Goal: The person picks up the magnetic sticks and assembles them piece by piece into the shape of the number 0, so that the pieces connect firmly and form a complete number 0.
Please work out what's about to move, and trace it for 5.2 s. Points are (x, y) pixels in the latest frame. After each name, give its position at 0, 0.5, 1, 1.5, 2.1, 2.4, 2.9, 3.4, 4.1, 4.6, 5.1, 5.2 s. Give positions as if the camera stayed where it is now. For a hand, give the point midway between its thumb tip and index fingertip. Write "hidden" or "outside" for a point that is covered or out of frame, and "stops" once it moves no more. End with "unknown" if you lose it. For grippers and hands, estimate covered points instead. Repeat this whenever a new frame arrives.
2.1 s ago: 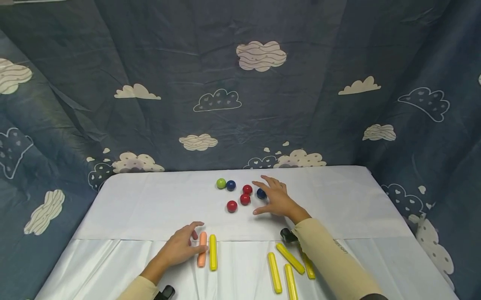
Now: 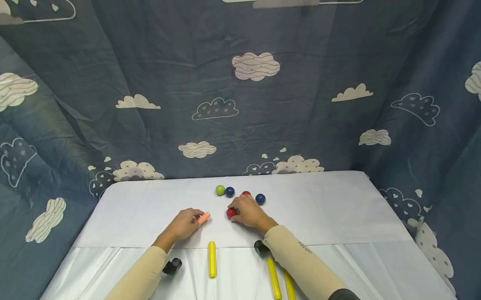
peach magnetic stick: (201, 221) (209, 205) (214, 203) (217, 201) stops
red magnetic ball: (232, 213) (231, 213) (231, 213) (231, 213) (232, 213) (233, 205) (235, 199) stops
left hand: (211, 218) (221, 203) (225, 201) (228, 200) (231, 200) (231, 199) (231, 199) (231, 200) (226, 193) (228, 189) (226, 188) (224, 188)
right hand: (237, 213) (237, 213) (237, 213) (237, 213) (237, 211) (239, 205) (241, 198) stops

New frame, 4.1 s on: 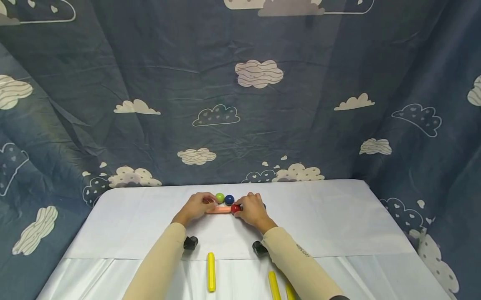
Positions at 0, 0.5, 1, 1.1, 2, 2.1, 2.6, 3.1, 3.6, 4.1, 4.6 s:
green magnetic ball: (219, 197) (220, 198) (216, 197) (214, 198) (201, 209) stops
left hand: (225, 202) (228, 197) (225, 196) (223, 196) (210, 208) (210, 209) (211, 207) (210, 206) (208, 221) (220, 251) (223, 263)

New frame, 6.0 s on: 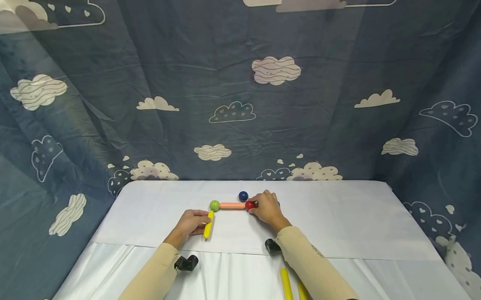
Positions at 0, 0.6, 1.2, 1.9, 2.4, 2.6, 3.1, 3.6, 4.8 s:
blue magnetic ball: (243, 197) (243, 197) (243, 197) (243, 197) (243, 197) (243, 197) (243, 197) (243, 196) (228, 215)
left hand: (217, 216) (218, 215) (218, 217) (216, 211) (223, 202) stops
right hand: (255, 205) (256, 205) (256, 205) (256, 205) (256, 205) (256, 205) (256, 201) (250, 193) (233, 214)

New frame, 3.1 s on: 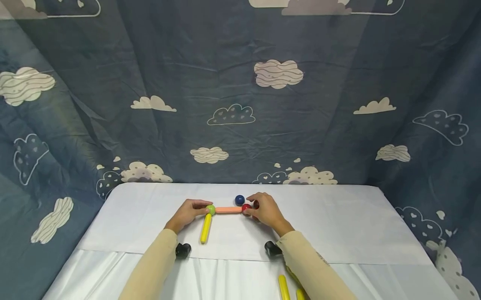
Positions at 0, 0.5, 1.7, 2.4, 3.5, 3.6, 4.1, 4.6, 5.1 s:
blue magnetic ball: (240, 200) (240, 200) (224, 220) (202, 251) stops
right hand: (252, 205) (247, 197) (230, 219) (209, 251) (211, 250) (212, 249) (239, 241) (277, 263) (284, 278)

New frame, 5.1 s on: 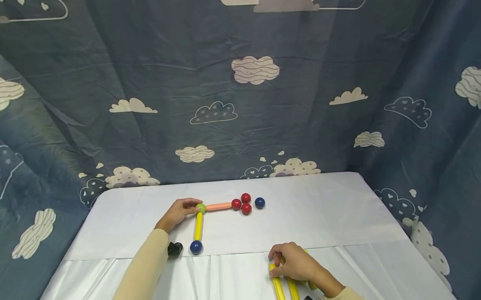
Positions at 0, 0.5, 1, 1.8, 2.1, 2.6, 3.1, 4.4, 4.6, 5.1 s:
yellow magnetic stick: (277, 284) (273, 282) (241, 267) (200, 273) (198, 273) (194, 273) stops
right hand: (275, 266) (270, 270) (240, 255) (205, 260) (205, 260) (203, 260) (203, 260) (265, 198) stops

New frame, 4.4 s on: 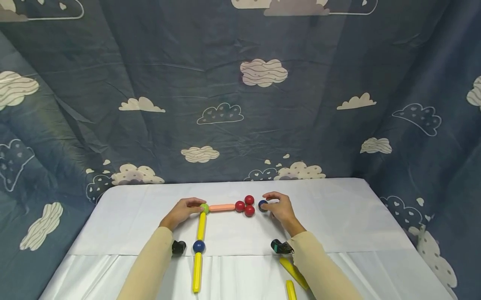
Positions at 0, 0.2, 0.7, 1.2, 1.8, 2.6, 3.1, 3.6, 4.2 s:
blue magnetic ball: (263, 205) (263, 205) (264, 204) (265, 204) (265, 205) (265, 206) (234, 220) (191, 274) outside
left hand: (213, 205) (213, 204) (212, 203) (207, 215) (211, 242) stops
right hand: (268, 201) (270, 202) (268, 203) (270, 203) (270, 203) (269, 202) (239, 220) (199, 272) (196, 299)

